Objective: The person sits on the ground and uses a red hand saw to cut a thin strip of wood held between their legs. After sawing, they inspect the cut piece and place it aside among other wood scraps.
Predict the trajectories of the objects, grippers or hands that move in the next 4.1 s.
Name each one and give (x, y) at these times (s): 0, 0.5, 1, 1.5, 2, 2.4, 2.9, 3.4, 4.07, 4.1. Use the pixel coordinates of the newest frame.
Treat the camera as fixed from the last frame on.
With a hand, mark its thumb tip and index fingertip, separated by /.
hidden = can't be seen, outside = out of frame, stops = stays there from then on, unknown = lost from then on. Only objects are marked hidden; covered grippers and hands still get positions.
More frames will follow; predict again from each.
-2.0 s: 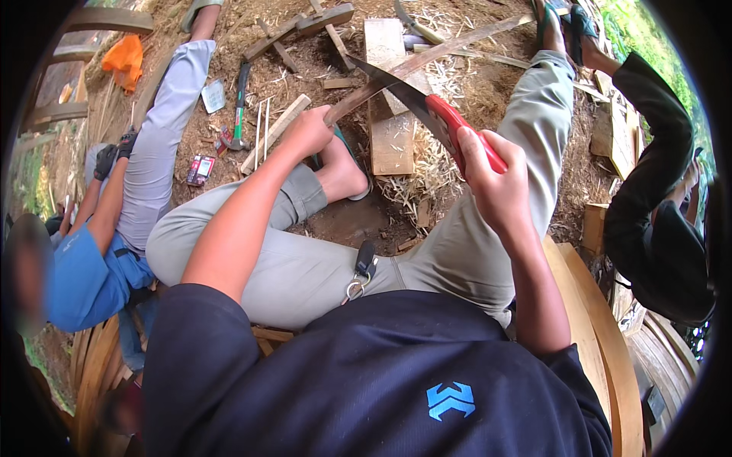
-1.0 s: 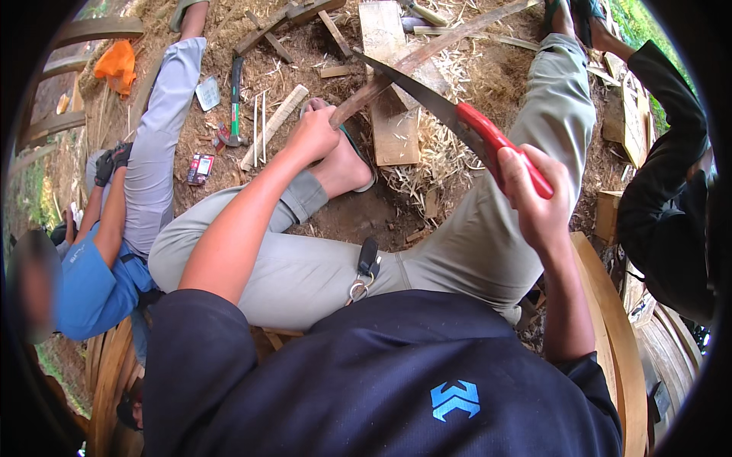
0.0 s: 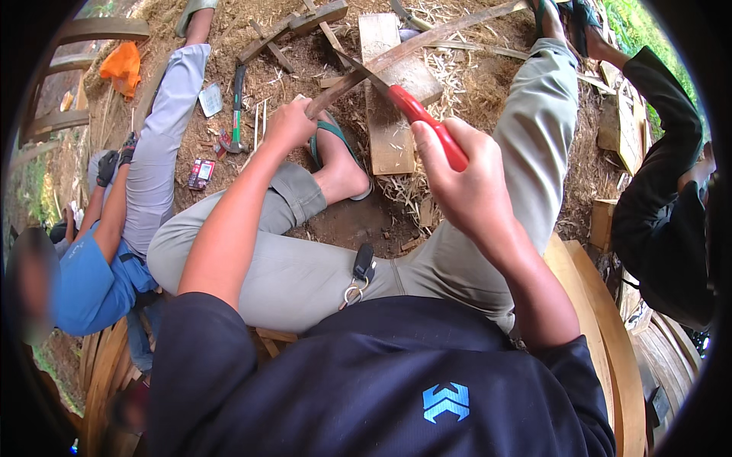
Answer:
red-handled hand saw: (397, 96) (427, 99) (444, 135) (458, 129) (428, 109) (468, 145) (425, 117) (437, 136) stops
long thin wood strip: (391, 56) (397, 58) (394, 60) (402, 64) (406, 63) (402, 66) (398, 73) (394, 77) (392, 71) (393, 70)
left hand: (315, 115)/(316, 110) (319, 120)/(317, 116) (316, 121)/(316, 116) (336, 133)/(327, 126) (338, 123)/(333, 118) (339, 121)/(334, 114) (342, 126)/(336, 119) (344, 123)/(341, 118) (338, 123)/(337, 115) (337, 124)/(336, 116)
right hand: (423, 129)/(442, 153) (472, 116)/(477, 150) (482, 186)/(494, 205) (508, 182)/(515, 189) (465, 140)/(478, 168) (531, 191)/(528, 202) (453, 161)/(463, 177) (466, 185)/(470, 193) (451, 176)/(463, 188) (450, 178)/(461, 188)

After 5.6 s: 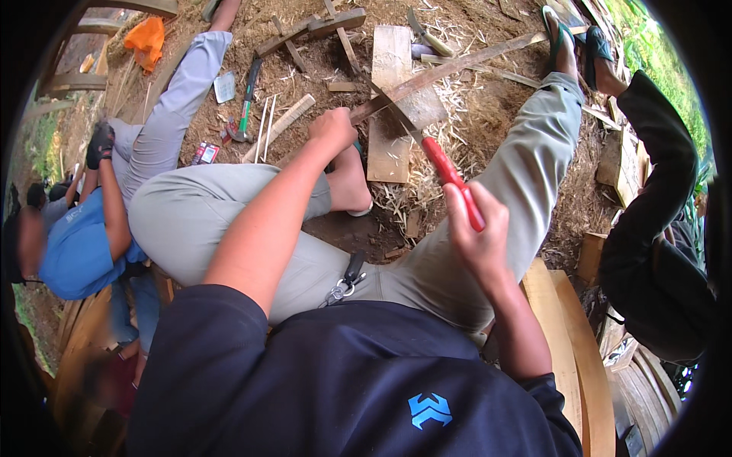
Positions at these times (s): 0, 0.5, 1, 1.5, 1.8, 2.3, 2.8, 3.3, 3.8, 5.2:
red-handled hand saw: (426, 143) (432, 149) (420, 141) (532, 198) (451, 180) (476, 201) (420, 148) (422, 144) (418, 163) (469, 168)
right hand: (447, 190)/(457, 205) (454, 194)/(464, 208) (441, 184)/(448, 201) (555, 276)/(541, 278) (482, 232)/(485, 252) (512, 254)/(512, 273) (443, 201)/(450, 213) (446, 194)/(453, 211) (439, 220)/(449, 218) (508, 222)/(508, 250)

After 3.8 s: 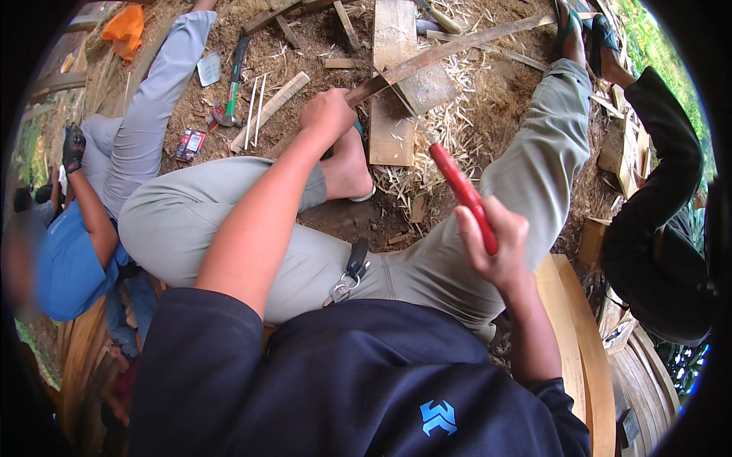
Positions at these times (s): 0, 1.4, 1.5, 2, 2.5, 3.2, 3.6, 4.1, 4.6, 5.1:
red-handled hand saw: (435, 149) (498, 158) (488, 165) (487, 169) (478, 154) (446, 134) (448, 144) (456, 133) (433, 125) (417, 91)
right hand: (459, 211)/(469, 210) (536, 219)/(533, 246) (527, 220)/(526, 245) (530, 223)/(525, 249) (532, 227)/(538, 228) (476, 186)/(484, 209) (479, 203)/(485, 221) (499, 181)/(505, 211) (462, 172)/(465, 193) (445, 124)/(438, 124)

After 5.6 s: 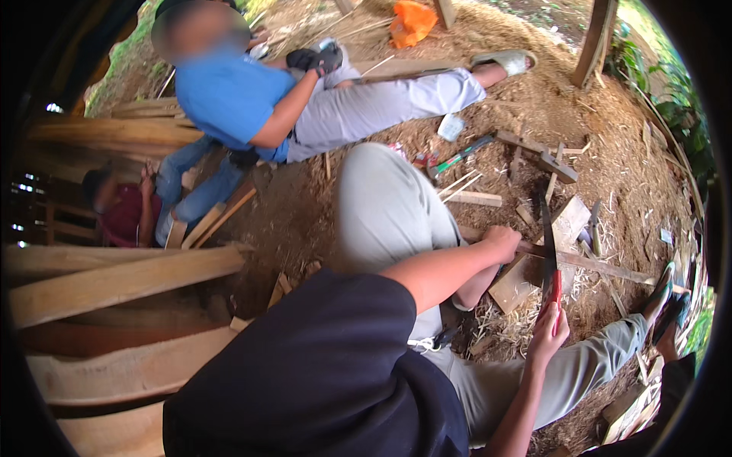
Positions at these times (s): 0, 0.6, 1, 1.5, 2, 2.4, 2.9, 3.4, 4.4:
red-handled hand saw: (554, 274) (554, 270) (554, 272) (552, 266) (634, 209) (574, 314) (557, 339) (565, 284) (563, 280)
right hand: (556, 303)/(544, 314) (557, 303)/(548, 310) (556, 303)/(546, 311) (551, 298)/(543, 308) (660, 241)/(652, 240) (578, 346)/(563, 367) (553, 377)/(543, 393) (569, 315)/(560, 331) (561, 305)/(554, 319)

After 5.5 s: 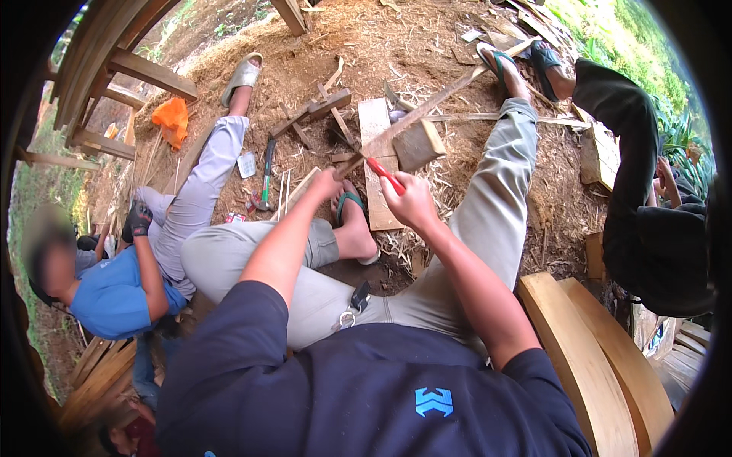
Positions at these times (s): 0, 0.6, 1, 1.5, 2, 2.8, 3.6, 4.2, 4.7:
red-handled hand saw: (372, 163) (374, 157) (351, 145) (386, 176) (401, 183) (413, 149) (427, 126) stops
long thin wood strip: (400, 126) (406, 130) (405, 138) (407, 137) (406, 133) (381, 79) (392, 98) (381, 104) (393, 121)
short square wooden block: (417, 144) (417, 144) (417, 144) (417, 144) (417, 144) (417, 144) (417, 144) (404, 148) (389, 162)
left hand: (339, 181)/(337, 177) (348, 187)/(345, 184) (354, 190)/(351, 187) (355, 188)/(354, 185) (352, 188)/(350, 187) (303, 127)/(301, 119) (323, 152)/(313, 148) (323, 152)/(315, 145) (334, 173)/(327, 165)
right hand: (383, 180)/(394, 190) (389, 190)/(400, 197) (396, 190)/(407, 201) (444, 212)/(455, 229) (459, 225)/(467, 245) (413, 199)/(425, 202) (453, 167)/(427, 134) (409, 173)/(399, 122) (419, 180)/(426, 156)

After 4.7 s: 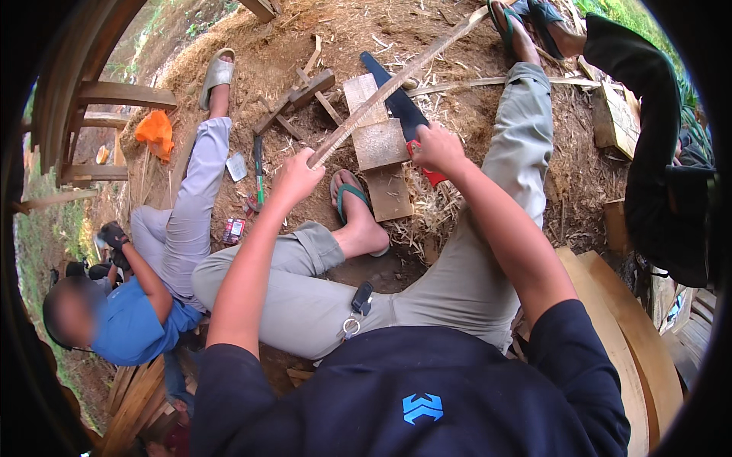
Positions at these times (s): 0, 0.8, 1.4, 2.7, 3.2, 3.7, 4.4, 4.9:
red-handled hand saw: (412, 121) (380, 132) (385, 174) (473, 231) (379, 225) (383, 214) (395, 196) (379, 173)
long thin wood strip: (377, 98) (392, 106) (391, 108) (393, 108) (389, 114) (386, 117) stops
left hand: (321, 168)/(312, 159) (350, 174)/(338, 169) (350, 171)/(340, 165) (337, 181)/(336, 175) (347, 181)/(338, 173) (346, 178)/(342, 173) stops
right hand: (416, 159)/(420, 131) (439, 168)/(440, 166) (493, 186)/(491, 180) (554, 263)/(544, 279) (473, 252)/(476, 263) (485, 220)/(488, 240) (475, 206)/(483, 231) (445, 165)/(454, 193)

